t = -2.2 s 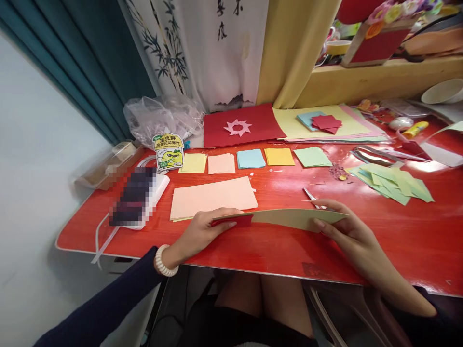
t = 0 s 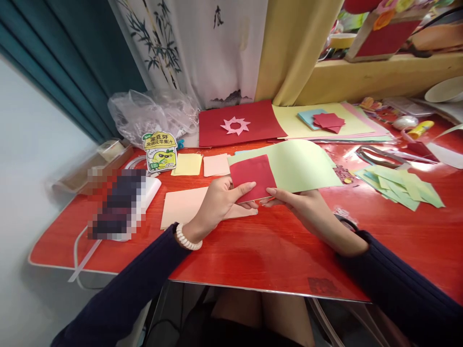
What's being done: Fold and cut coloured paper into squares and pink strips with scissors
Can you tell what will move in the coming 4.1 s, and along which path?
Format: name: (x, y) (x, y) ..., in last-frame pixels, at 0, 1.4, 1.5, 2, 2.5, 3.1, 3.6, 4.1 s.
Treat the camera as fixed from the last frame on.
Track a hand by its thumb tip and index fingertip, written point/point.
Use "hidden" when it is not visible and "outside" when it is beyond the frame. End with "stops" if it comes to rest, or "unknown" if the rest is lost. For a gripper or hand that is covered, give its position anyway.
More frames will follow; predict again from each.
red paper square: (252, 177) (252, 178) (251, 179) (248, 178) (242, 171) (238, 170) (244, 174) (244, 174)
long light green paper: (297, 167) (299, 165) (299, 165) (300, 164) (297, 150) (289, 144) (299, 146) (300, 149)
left hand: (260, 182)/(253, 190) (255, 177)/(257, 194) (257, 181)/(258, 197) (261, 187)/(257, 205) (256, 182)/(251, 196) (252, 179)/(251, 191) (259, 182)/(252, 201) (259, 183)/(253, 203)
right hand: (270, 190)/(267, 191) (267, 190)/(268, 205) (267, 190)/(266, 206) (265, 191)/(264, 206) unknown

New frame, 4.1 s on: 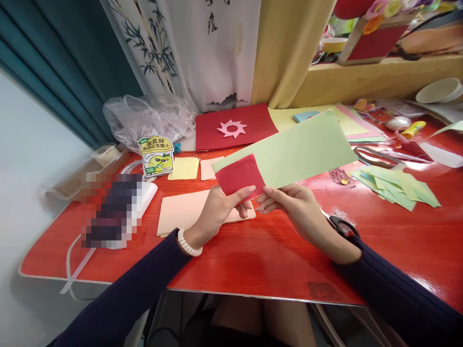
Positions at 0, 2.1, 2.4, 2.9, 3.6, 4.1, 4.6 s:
red paper square: (240, 178) (240, 178) (232, 173) (233, 175) stops
long light green paper: (295, 153) (291, 159) (284, 144) (283, 140) (284, 142) (278, 145) (280, 150)
black-handled scissors: (340, 226) (321, 234) (281, 226) (276, 213) stops
left hand: (256, 187)/(250, 208) (253, 188)/(248, 207) (246, 181)/(243, 200) (246, 182)/(244, 204) (248, 182)/(244, 205) (246, 182)/(243, 206) (249, 185)/(242, 209)
right hand: (263, 188)/(256, 199) (314, 240)/(304, 222) (274, 247)/(263, 219) (281, 227)/(261, 212) (273, 221)/(276, 222) (267, 218)/(267, 218) (268, 217)/(270, 221)

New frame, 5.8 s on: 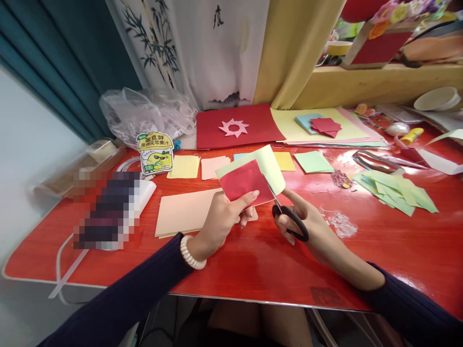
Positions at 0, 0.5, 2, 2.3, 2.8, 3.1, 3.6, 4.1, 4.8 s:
red paper square: (247, 184) (248, 188) (254, 194) (255, 197) (256, 197) (246, 187) (249, 190) (245, 187) (248, 192)
long light green paper: (271, 167) (275, 173) (285, 177) (287, 182) (286, 180) (276, 176) (278, 179) (277, 177) (282, 185)
black-handled scissors: (285, 213) (284, 212) (287, 214) (289, 217) (291, 218) (296, 225) (302, 219) (296, 218) (300, 227)
left hand: (260, 191)/(252, 215) (261, 194)/(254, 218) (266, 200)/(257, 226) (267, 202)/(259, 230) (267, 202)/(260, 227) (260, 195)/(252, 216) (261, 197)/(252, 220) (258, 193)/(245, 212) (261, 199)/(252, 222)
right hand: (270, 216)/(268, 193) (271, 213)/(273, 216) (272, 211)/(278, 240) (280, 207)/(276, 243) (279, 204)/(282, 245) (294, 223)/(279, 249) (301, 204)/(273, 231) (300, 207)/(270, 235) (292, 216)/(281, 252)

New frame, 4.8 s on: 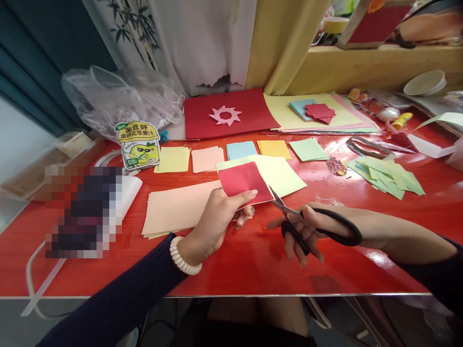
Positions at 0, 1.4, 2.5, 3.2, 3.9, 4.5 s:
red paper square: (245, 183) (255, 196) (258, 198) (256, 196) (265, 208) (249, 176)
long light green paper: (280, 174) (290, 176) (291, 177) (299, 189) stops
black-handled scissors: (301, 218) (288, 209) (290, 210) (300, 201) (316, 176) (319, 181)
light green paper square: hidden hidden hidden (251, 173) (279, 183) (279, 167)
left hand: (258, 190)/(249, 215) (267, 201)/(260, 227) (270, 203)/(262, 232) (273, 207)/(256, 227) (267, 217)/(251, 228) (267, 194)/(265, 204)
right hand: (293, 207)/(280, 244) (273, 198)/(278, 231) (270, 201)/(279, 230) (297, 187)/(283, 210) (289, 195)/(299, 179) (280, 187)/(295, 172)

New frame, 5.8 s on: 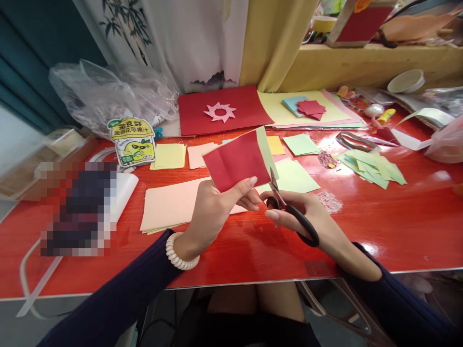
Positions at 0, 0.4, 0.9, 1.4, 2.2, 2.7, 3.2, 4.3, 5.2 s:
red paper square: (236, 163) (235, 163) (238, 165) (242, 170) (246, 175) (248, 178) (248, 180) (251, 183) (253, 188)
black-handled scissors: (286, 208) (283, 207) (284, 205) (285, 208) (286, 209) (288, 210) (289, 208) (291, 204) (296, 209)
narrow light green paper strip: hidden hidden hidden (267, 163) (269, 167) (271, 170) (270, 170) (274, 173) (273, 182)
left hand: (256, 177)/(259, 198) (256, 176)/(260, 198) (258, 180)/(261, 201) (260, 183)/(260, 204) (262, 188)/(265, 208) (266, 189)/(265, 214) (266, 190)/(265, 216) (269, 195)/(267, 220) (269, 201)/(268, 221)
right hand: (259, 213)/(260, 209) (258, 212)/(271, 219) (260, 211)/(272, 220) (260, 207)/(264, 190) (260, 204)/(271, 172) (263, 200)/(271, 167) (260, 201)/(272, 167) (263, 194)/(268, 169) (264, 197)/(281, 219)

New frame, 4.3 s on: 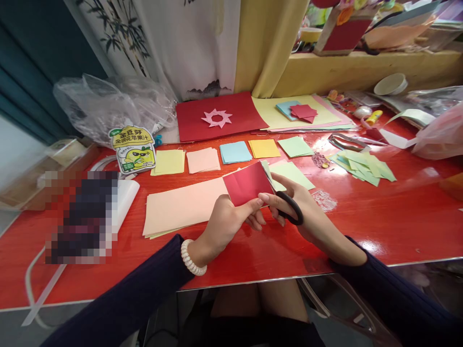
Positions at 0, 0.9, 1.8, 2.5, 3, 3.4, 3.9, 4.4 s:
red paper square: (248, 185) (250, 190) (243, 180) (243, 180) (243, 180) (249, 183) (250, 169) (235, 161)
black-handled scissors: (284, 202) (287, 206) (374, 148) (400, 153) (412, 149) (354, 195) stops
light green paper square: hidden hidden hidden hidden hidden hidden (247, 191) (271, 158)
narrow light green paper strip: (269, 174) (269, 183) hidden (369, 152) (361, 161) hidden hidden hidden
left hand: (266, 196)/(265, 220) (266, 201)/(266, 221) (260, 192)/(260, 211) (259, 193)/(258, 212) (259, 193)/(259, 211) (265, 198)/(263, 217) (252, 178)/(242, 194) (234, 167)/(229, 172)
right hand: (260, 195)/(265, 171) (261, 198)/(278, 218) (376, 156)/(381, 161) (394, 143)/(385, 128) (394, 150)/(405, 150) unknown

